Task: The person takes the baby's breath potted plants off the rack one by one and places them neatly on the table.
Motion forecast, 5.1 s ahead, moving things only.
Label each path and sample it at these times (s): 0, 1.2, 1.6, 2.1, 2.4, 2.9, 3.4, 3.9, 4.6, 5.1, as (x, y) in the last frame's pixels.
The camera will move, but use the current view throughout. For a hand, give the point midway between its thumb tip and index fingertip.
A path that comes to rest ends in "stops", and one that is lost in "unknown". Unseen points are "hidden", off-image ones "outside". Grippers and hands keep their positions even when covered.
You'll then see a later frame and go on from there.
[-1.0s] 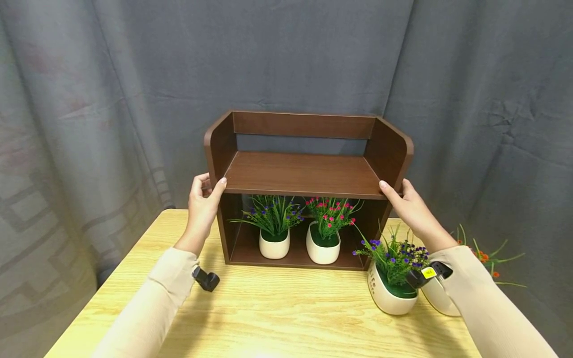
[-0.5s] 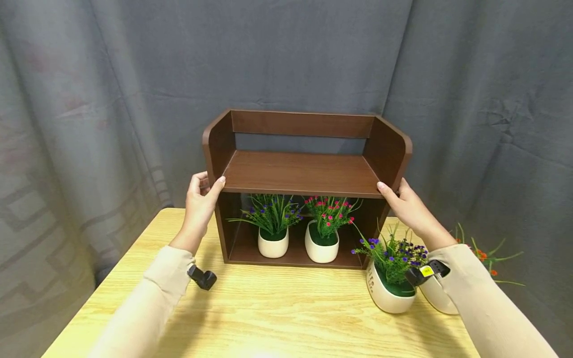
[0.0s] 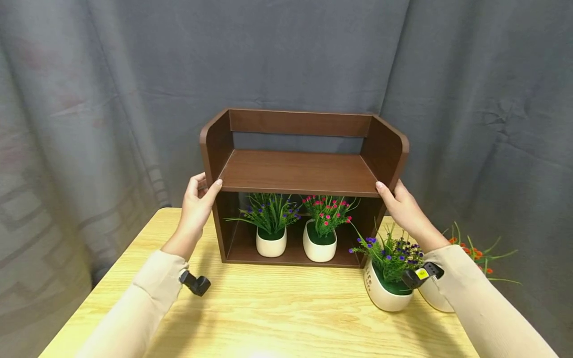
left hand: (216, 178) (265, 220) (284, 236) (303, 244) (308, 245) (315, 241) (318, 237) (321, 234) stops

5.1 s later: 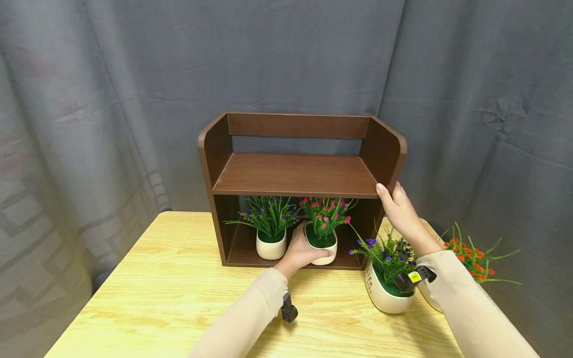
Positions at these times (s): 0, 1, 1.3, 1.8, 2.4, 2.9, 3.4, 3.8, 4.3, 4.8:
pink-flowered plant in white pot: (322, 236) (321, 246) (324, 252) (328, 264) (330, 271) stops
left hand: (324, 237) (321, 250) (324, 257) (328, 270) (330, 280) (329, 280) (329, 277) (323, 270) (305, 258) (281, 246)

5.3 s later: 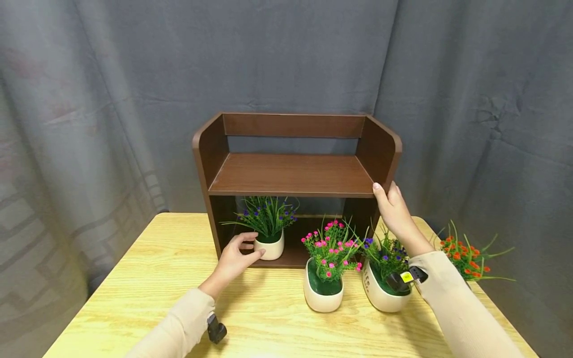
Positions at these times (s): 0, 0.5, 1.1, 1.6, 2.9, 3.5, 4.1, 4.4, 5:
purple-flowered plant in white pot: (268, 231) (268, 231) (267, 231) (268, 231) (262, 235) (259, 242) (256, 249) (254, 255) (250, 262)
left hand: (263, 245) (258, 241) (269, 237) (277, 235) (270, 238) (269, 251) (267, 258) (264, 263) (261, 273)

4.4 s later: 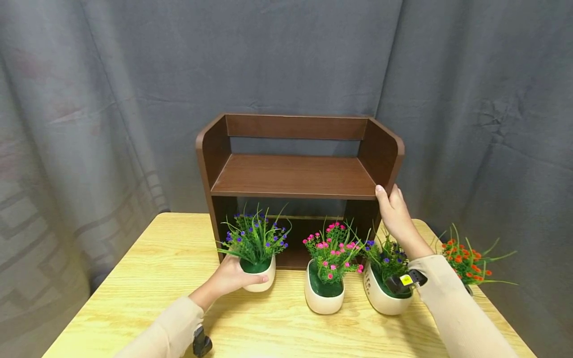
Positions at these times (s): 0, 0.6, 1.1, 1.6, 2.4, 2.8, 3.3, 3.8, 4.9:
purple-flowered plant in white pot: (255, 256) (252, 263) (252, 270) stops
left hand: (266, 264) (262, 274) (263, 282) (261, 291) (252, 284) (249, 264) (240, 246) (234, 231) (217, 211)

